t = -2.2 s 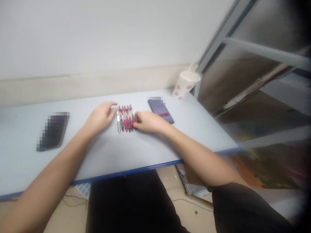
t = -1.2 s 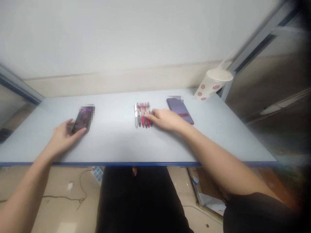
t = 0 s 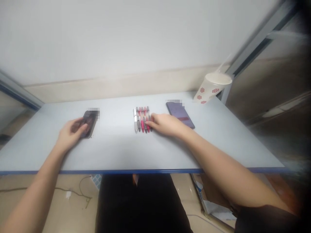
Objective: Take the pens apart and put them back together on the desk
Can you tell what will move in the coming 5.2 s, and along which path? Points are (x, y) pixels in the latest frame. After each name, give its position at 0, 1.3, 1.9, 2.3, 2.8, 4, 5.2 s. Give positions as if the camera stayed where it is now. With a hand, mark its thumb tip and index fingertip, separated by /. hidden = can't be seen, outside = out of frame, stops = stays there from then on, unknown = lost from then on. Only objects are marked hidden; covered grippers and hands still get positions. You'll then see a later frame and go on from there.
black click pen: (150, 119) (145, 111) (144, 113) (144, 114) (142, 116) (149, 106) (144, 119)
left hand: (86, 125)/(83, 120) (145, 122)/(145, 119) (139, 116)/(136, 122) (139, 117)/(132, 127) (139, 118)/(131, 125) (139, 116)/(138, 120) (141, 121)/(143, 120)
right hand: (147, 122)/(154, 125) (151, 116)/(154, 116) (151, 101)/(156, 118) (145, 117)/(145, 115) (144, 119)/(146, 116) (158, 98)/(161, 94) (146, 111)/(152, 124)

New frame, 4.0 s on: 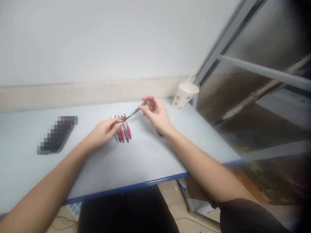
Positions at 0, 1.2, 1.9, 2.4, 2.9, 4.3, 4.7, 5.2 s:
black click pen: (132, 113) (127, 127) (127, 128) (126, 125) (127, 129) (135, 127) (140, 121) (136, 124)
left hand: (122, 123)/(121, 128) (124, 129)/(126, 127) (125, 129)/(123, 134) (124, 128)/(123, 131) (125, 129)/(125, 134) (127, 127)/(125, 124) (126, 129)/(122, 127) (128, 130)/(123, 130)
right hand: (140, 105)/(143, 100) (129, 119)/(136, 131) (129, 126)/(141, 135) (130, 124)/(138, 131) (127, 126)/(138, 134) (131, 116)/(132, 110) (136, 108)/(138, 102) (131, 113)/(134, 108)

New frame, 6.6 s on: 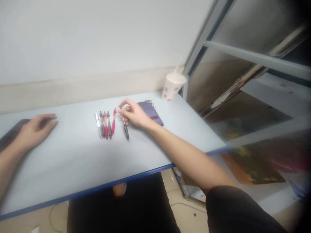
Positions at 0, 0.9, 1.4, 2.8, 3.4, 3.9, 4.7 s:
black click pen: (124, 125) (125, 121) (121, 124) (126, 129) (127, 127) (121, 129) (119, 130)
red click pen: (114, 122) (108, 126) (110, 124) (97, 122) (85, 113) (94, 116) (96, 115)
left hand: (55, 122)/(55, 120) (111, 120)/(103, 124) (111, 119)/(107, 123) (100, 112)/(97, 111) (84, 107)/(78, 100) (94, 111)/(89, 101) (97, 110)/(90, 104)
right hand: (117, 110)/(121, 108) (118, 107)/(121, 104) (114, 109)/(117, 108) (118, 116)/(121, 115) (126, 116)/(122, 113) (118, 123)/(125, 120) (102, 125)/(118, 130)

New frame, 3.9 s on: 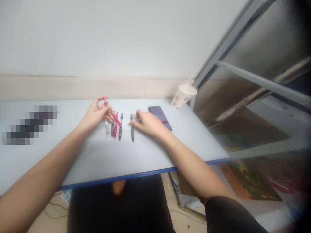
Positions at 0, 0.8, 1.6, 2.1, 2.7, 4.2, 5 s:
red click pen: (113, 113) (118, 112) (124, 113) (125, 113) (134, 106) (123, 112) (122, 113)
left hand: (113, 109)/(108, 99) (118, 108)/(110, 102) (120, 111)/(119, 119) (120, 111)/(119, 120) (119, 113)/(120, 115) (120, 113)/(118, 112) (121, 114)/(118, 112)
right hand: (131, 122)/(137, 121) (122, 122)/(133, 129) (134, 113)/(136, 118) (134, 111)/(138, 118) (146, 99)/(147, 100) (129, 116)/(130, 116) (132, 111)/(133, 122)

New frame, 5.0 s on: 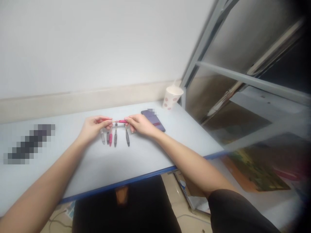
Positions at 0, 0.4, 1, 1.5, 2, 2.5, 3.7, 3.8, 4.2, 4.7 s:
red click pen: (114, 121) (115, 122) (125, 131) (127, 127) (128, 127) (125, 128) (128, 128) (128, 127) (127, 128) (126, 129)
black click pen: (116, 135) (116, 135) (116, 135) (116, 135) (116, 135) (116, 135) (114, 132) (114, 132) (114, 132) (113, 126)
left hand: (114, 121)/(112, 120) (114, 122)/(113, 121) (119, 122)/(116, 111) (118, 126)/(113, 123) (118, 130)/(116, 126) (119, 130)/(111, 133) (117, 130)/(111, 136) (117, 130)/(111, 137) (116, 131)/(110, 137) (116, 126)/(111, 133)
right hand: (124, 118)/(127, 127) (122, 124)/(128, 131) (120, 125)/(118, 118) (126, 125)/(123, 109) (124, 119)/(122, 111) (120, 123)/(120, 111) (123, 116)/(128, 113) (124, 115)/(129, 111) (123, 117)/(127, 112) (121, 120)/(124, 114)

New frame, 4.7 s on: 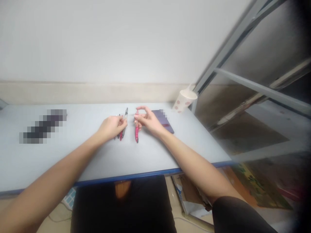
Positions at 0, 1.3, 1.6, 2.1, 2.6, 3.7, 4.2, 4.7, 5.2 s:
red click pen: (137, 126) (135, 128) (135, 129) (132, 130) (133, 132) stops
black click pen: (125, 121) (121, 118) (122, 118) (123, 116) (119, 113) (129, 120) (130, 120) (133, 119) (133, 121)
left hand: (127, 121)/(121, 127) (123, 122)/(122, 125) (124, 121)/(122, 125) (126, 119)/(123, 123) (125, 114)/(119, 111) (126, 117)/(120, 126) (127, 119)/(121, 128) (130, 117)/(122, 129) (133, 121)/(132, 131)
right hand: (134, 116)/(137, 111) (132, 116)/(134, 113) (131, 118)/(133, 115) (129, 120)/(130, 117) (131, 117)/(131, 119) (135, 120)/(135, 122) (134, 124)/(134, 121) (138, 120)/(139, 117) (140, 118)/(135, 110)

